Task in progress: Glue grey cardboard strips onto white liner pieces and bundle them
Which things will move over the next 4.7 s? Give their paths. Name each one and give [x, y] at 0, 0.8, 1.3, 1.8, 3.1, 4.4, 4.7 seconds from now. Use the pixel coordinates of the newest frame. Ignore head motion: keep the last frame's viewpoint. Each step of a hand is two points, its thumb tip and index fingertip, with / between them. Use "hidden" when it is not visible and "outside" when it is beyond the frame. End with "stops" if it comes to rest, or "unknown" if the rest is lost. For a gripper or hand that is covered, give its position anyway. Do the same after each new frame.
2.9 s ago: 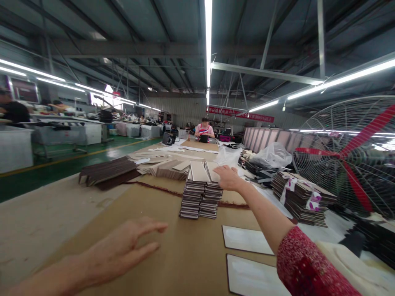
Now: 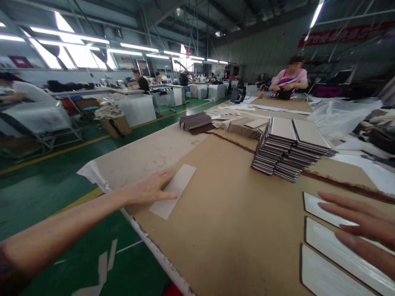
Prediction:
grey cardboard strip: [173, 191] [215, 246] outside outside outside outside outside
white liner piece with dark edge: [336, 278] [336, 278] [336, 278] [336, 278] outside outside outside

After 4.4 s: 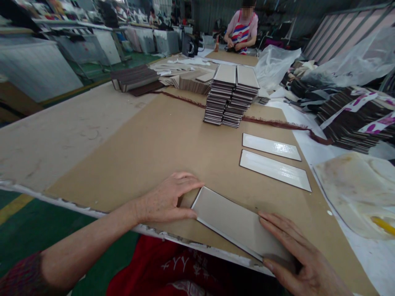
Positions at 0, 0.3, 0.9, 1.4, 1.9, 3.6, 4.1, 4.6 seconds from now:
grey cardboard strip: [235, 224] [232, 222] [240, 223] [240, 220] [245, 224] [248, 13] [223, 57] [212, 49]
white liner piece with dark edge: [233, 225] [231, 224] [232, 223] [233, 220] [238, 224] [248, 18] [223, 59] [212, 50]
left hand: [196, 218]/[206, 185] [197, 215]/[208, 189] [194, 212]/[206, 197] [194, 212]/[206, 197] [201, 237]/[219, 215] unknown
right hand: [267, 252]/[260, 219] [265, 254]/[259, 220] [269, 262]/[260, 224] [273, 262]/[257, 226] [255, 267]/[250, 235] [273, 47]/[271, 52] [225, 80]/[231, 78] [193, 142]/[187, 133]

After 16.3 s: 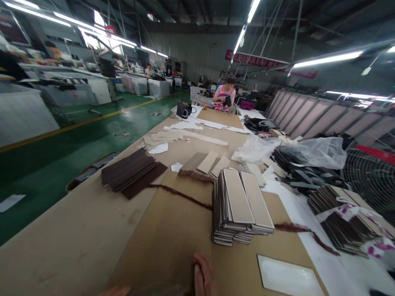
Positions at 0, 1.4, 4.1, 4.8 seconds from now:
left hand: [140, 258]/[148, 241] outside outside outside
right hand: [197, 262]/[191, 255] outside outside outside

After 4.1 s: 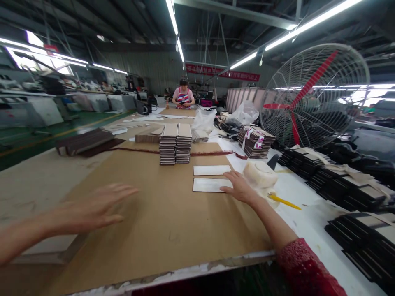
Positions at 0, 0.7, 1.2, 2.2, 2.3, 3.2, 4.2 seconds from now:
white liner piece with dark edge: [212, 186] [209, 190] [161, 227] [165, 230] [167, 230] [146, 241] [167, 236]
grey cardboard strip: hidden [32, 232] [32, 232] [50, 228] [52, 228] [139, 224] [173, 224]
left hand: [127, 214]/[141, 192] [187, 202]/[191, 190] [120, 274]/[133, 235] [27, 249]/[62, 217] [26, 250]/[62, 218] [133, 241]/[150, 209] [134, 250]/[137, 219]
right hand: [222, 187]/[223, 174] [221, 196]/[220, 180] [186, 232]/[182, 210] [197, 233]/[188, 227] [197, 233]/[188, 227] [161, 238]/[158, 211] [202, 225]/[195, 206]

